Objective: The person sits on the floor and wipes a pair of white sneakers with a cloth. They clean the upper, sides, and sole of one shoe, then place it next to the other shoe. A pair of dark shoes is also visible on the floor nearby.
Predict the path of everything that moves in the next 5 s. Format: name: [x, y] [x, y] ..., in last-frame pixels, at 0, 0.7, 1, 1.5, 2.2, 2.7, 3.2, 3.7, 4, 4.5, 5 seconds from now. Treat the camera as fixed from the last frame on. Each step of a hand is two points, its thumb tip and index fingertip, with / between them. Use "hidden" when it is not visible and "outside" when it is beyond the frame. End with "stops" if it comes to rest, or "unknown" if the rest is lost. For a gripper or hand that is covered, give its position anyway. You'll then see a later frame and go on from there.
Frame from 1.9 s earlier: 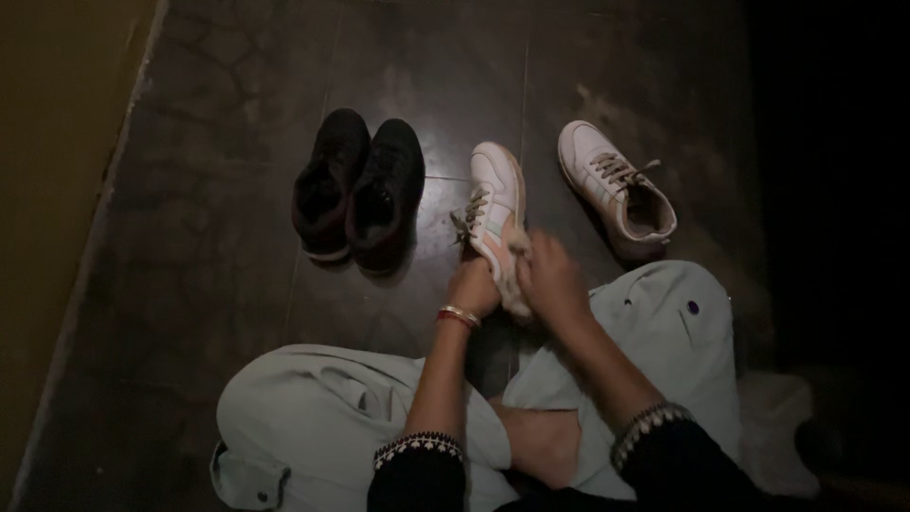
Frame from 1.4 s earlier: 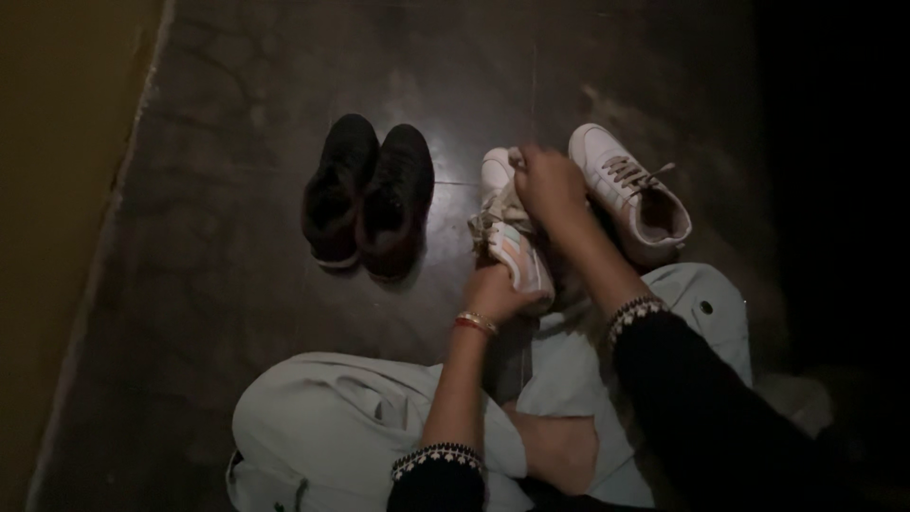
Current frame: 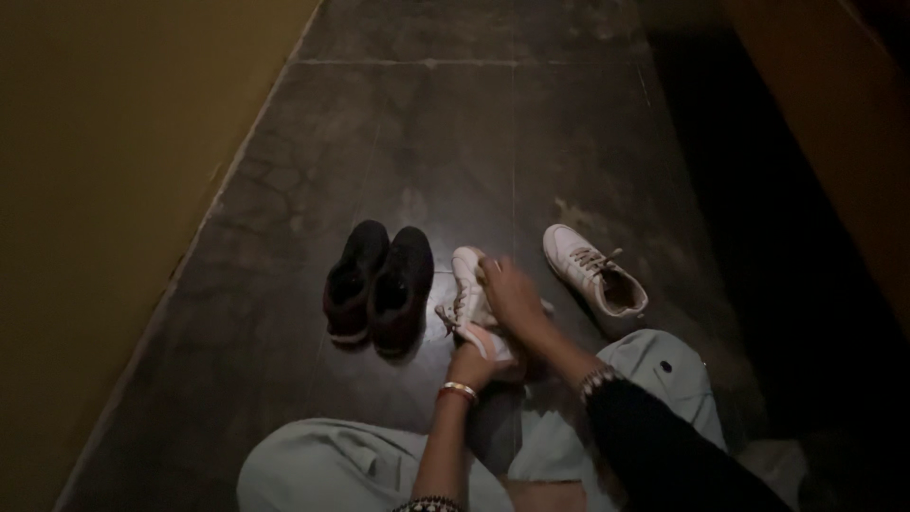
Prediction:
white sneaker with peach stripes: [476, 309] [478, 298] [477, 298] [470, 305] [474, 292] [467, 291] [464, 297] [471, 284] [462, 285] [454, 279] [457, 278]
beige wiping cloth: [488, 296] [502, 318] [506, 324] [480, 280] [501, 322] [481, 305] [466, 273] [478, 304] [456, 256] [453, 262] [469, 296]
left hand: [514, 361]/[478, 329] [512, 360]/[494, 335] [511, 357]/[499, 332] [513, 356]/[493, 334] [511, 347]/[495, 325] [507, 356]/[494, 340] [507, 350]/[490, 340] [500, 344]/[494, 341] [509, 339]/[486, 335] [494, 340]/[493, 340] [493, 329]/[490, 332]
right hand: [483, 280]/[482, 265] [498, 317]/[500, 294] [497, 329]/[498, 306] [479, 274]/[482, 252] [501, 326]/[502, 304] [478, 311]/[473, 289] [463, 267]/[465, 251] [478, 310]/[474, 288] [455, 253]/[456, 239] [450, 262]/[454, 244] [462, 301]/[466, 285]

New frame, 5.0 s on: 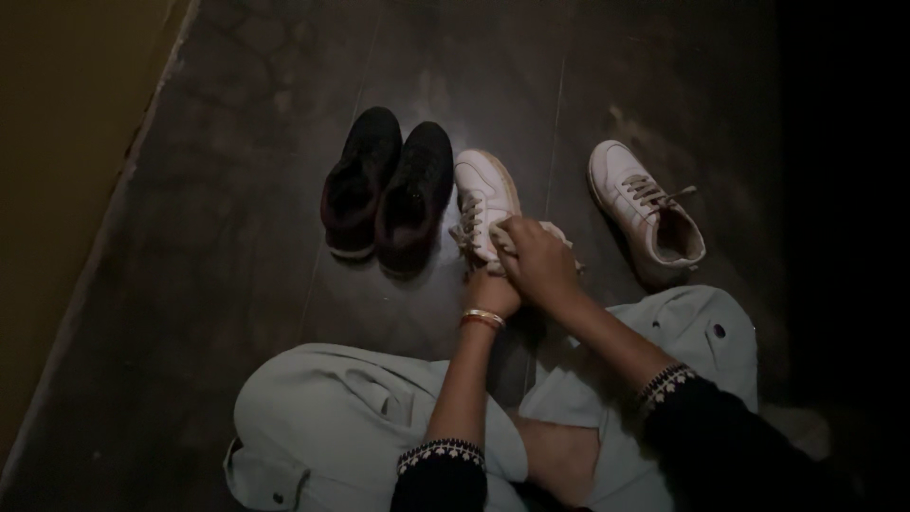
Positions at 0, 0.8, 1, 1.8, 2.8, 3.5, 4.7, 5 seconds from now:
white sneaker with peach stripes: [485, 209] [494, 217] [494, 217] [512, 247] [525, 263] [508, 260] stops
beige wiping cloth: [508, 240] [524, 215] [530, 234] [574, 271] [582, 262] [567, 266] [557, 264] [540, 284]
left hand: [522, 273]/[515, 274] [545, 290]/[520, 287] [542, 290]/[518, 281] [518, 295]/[502, 259] [521, 270]/[532, 266] [500, 264]/[516, 262] [504, 256]/[523, 278] [484, 250]/[514, 262]
right hand: [498, 245]/[506, 226] [530, 210]/[533, 199] [536, 234]/[541, 223] [589, 236]/[598, 228] [592, 239]/[601, 216] [581, 249]/[589, 219] [563, 268]/[562, 237] [537, 293]/[546, 271]

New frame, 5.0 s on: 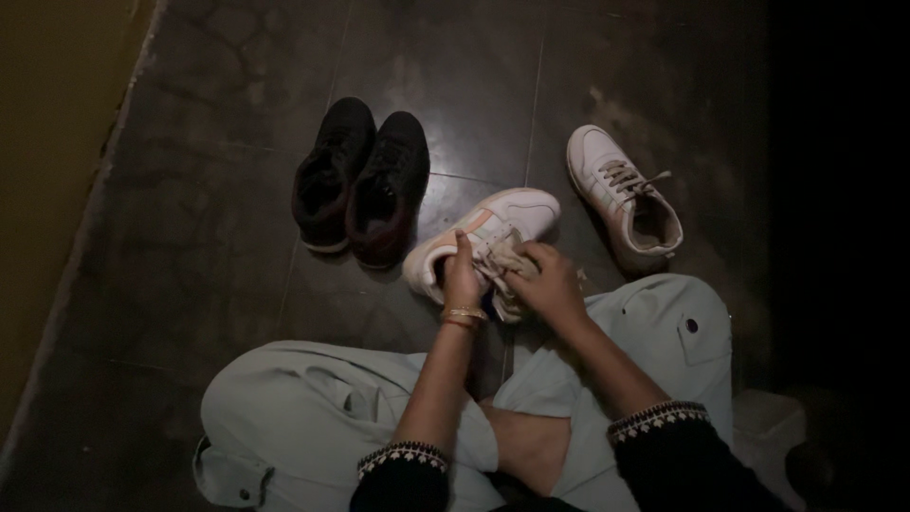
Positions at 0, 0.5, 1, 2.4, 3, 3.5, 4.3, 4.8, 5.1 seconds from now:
white sneaker with peach stripes: [481, 242] [483, 245] [465, 231] [494, 261] [490, 264] [496, 255] [485, 236] [499, 240] [496, 243]
beige wiping cloth: [512, 265] [531, 249] [503, 302] [545, 235] [519, 230] [553, 237] [527, 242] [547, 240] [532, 245]
left hand: [457, 233]/[489, 244] [456, 233]/[489, 240] [418, 235]/[455, 225] [480, 253]/[505, 255] [485, 255]/[504, 255] [483, 244]/[506, 253] [482, 246]/[488, 236] [489, 250]/[496, 241] [496, 253]/[503, 245]
right hand: [509, 274]/[518, 251] [530, 252]/[534, 231] [497, 295]/[499, 279] [555, 238]/[552, 204] [526, 237]/[515, 215] [564, 231]/[562, 207] [527, 256]/[534, 230] [551, 244]/[559, 219] [540, 260]/[544, 232]

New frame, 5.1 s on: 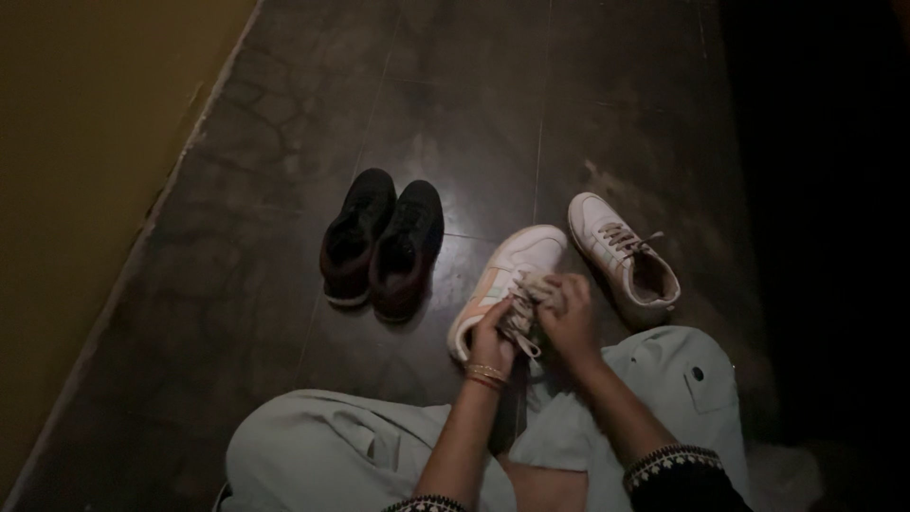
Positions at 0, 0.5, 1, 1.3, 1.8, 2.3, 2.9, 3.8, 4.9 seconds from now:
white sneaker with peach stripes: [505, 290] [507, 296] [512, 299] [514, 294] [524, 293] [504, 282] [504, 275] [512, 300] [521, 302]
beige wiping cloth: [539, 293] [529, 302] [527, 304] [522, 317] [596, 265] [544, 288] [584, 278] [537, 278] [521, 284]
left hand: [504, 300]/[511, 292] [470, 284]/[500, 274] [469, 286]/[512, 281] [465, 285]/[505, 281] [467, 279]/[517, 276] [464, 280]/[491, 264] [502, 292]/[509, 292] [523, 317]/[518, 296] [523, 320]/[515, 299]
right hand: [547, 307]/[551, 281] [536, 313]/[532, 284] [528, 311]/[521, 290] [512, 330]/[501, 307] [605, 266]/[620, 229] [549, 299]/[551, 275] [602, 267]/[631, 247] [503, 317]/[488, 300] [488, 321]/[484, 296]

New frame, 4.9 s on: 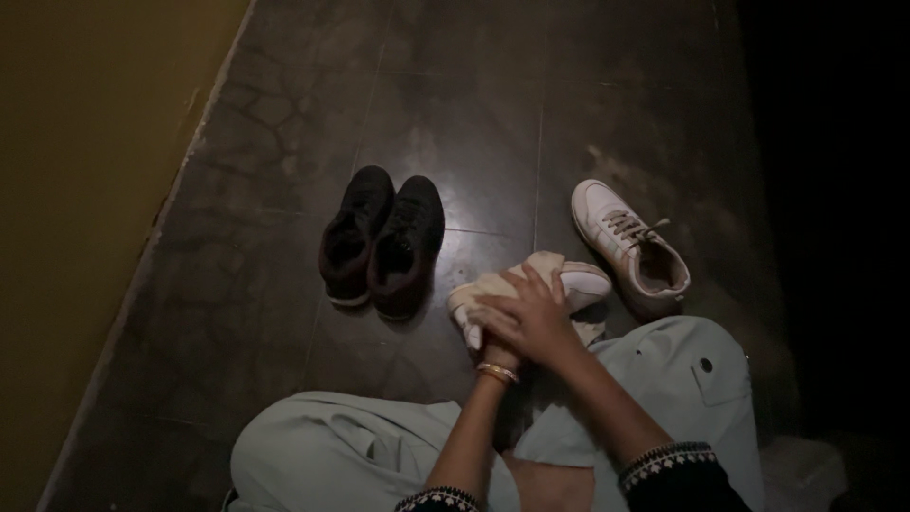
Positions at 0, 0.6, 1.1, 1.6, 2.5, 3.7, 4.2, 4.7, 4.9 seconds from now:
white sneaker with peach stripes: [523, 299] [518, 303] [522, 303] [507, 305] [506, 305] [509, 305] [505, 296] stops
beige wiping cloth: [518, 283] [550, 270] [519, 287] [544, 274] [547, 279] [531, 293] [560, 270] [536, 291] [523, 293]
left hand: [526, 318]/[518, 295] [530, 322]/[528, 314] [527, 319]/[519, 306] [521, 312]/[521, 295] [500, 299]/[512, 293] [470, 291]/[506, 284] [460, 290]/[501, 276] stops
right hand: [484, 322]/[480, 297] [524, 295]/[526, 270] [505, 322]/[499, 292] [522, 298]/[521, 270] [527, 300]/[526, 275] [517, 313]/[516, 292] [544, 285]/[545, 262] [531, 295]/[536, 276] [523, 306]/[525, 286]

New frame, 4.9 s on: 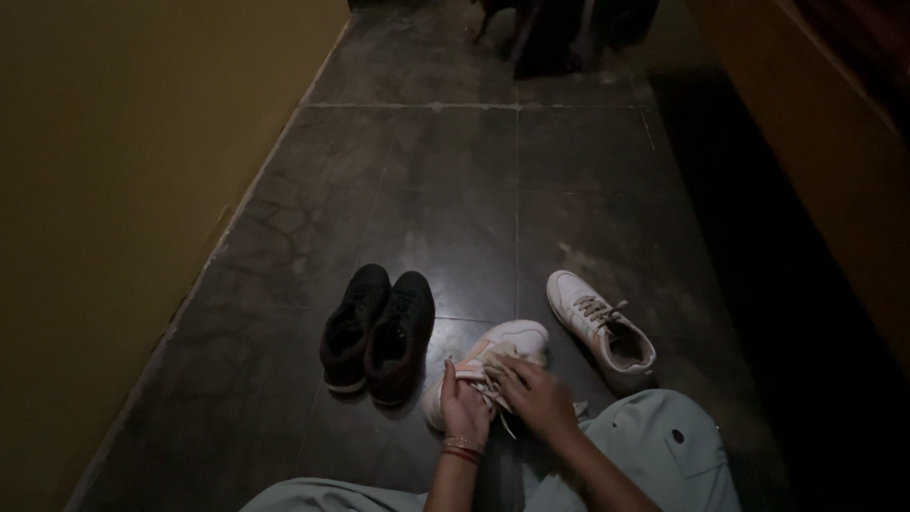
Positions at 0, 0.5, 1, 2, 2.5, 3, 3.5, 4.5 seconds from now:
beige wiping cloth: [502, 364] [523, 355] [501, 371] [517, 369] [501, 367] [517, 360] [493, 372] [509, 367]
left hand: [445, 362]/[482, 349] [447, 362]/[482, 348] [446, 361]/[474, 347] [450, 362]/[478, 351] [458, 365]/[481, 354] [464, 361]/[487, 353] [453, 362]/[485, 356] [491, 373]/[493, 358]
right hand: [502, 376]/[503, 358] [524, 363]/[520, 342] [506, 383]/[507, 361] [518, 370]/[518, 353] [504, 383]/[500, 359] [520, 367]/[517, 347] [495, 390]/[490, 369] [511, 376]/[508, 357]

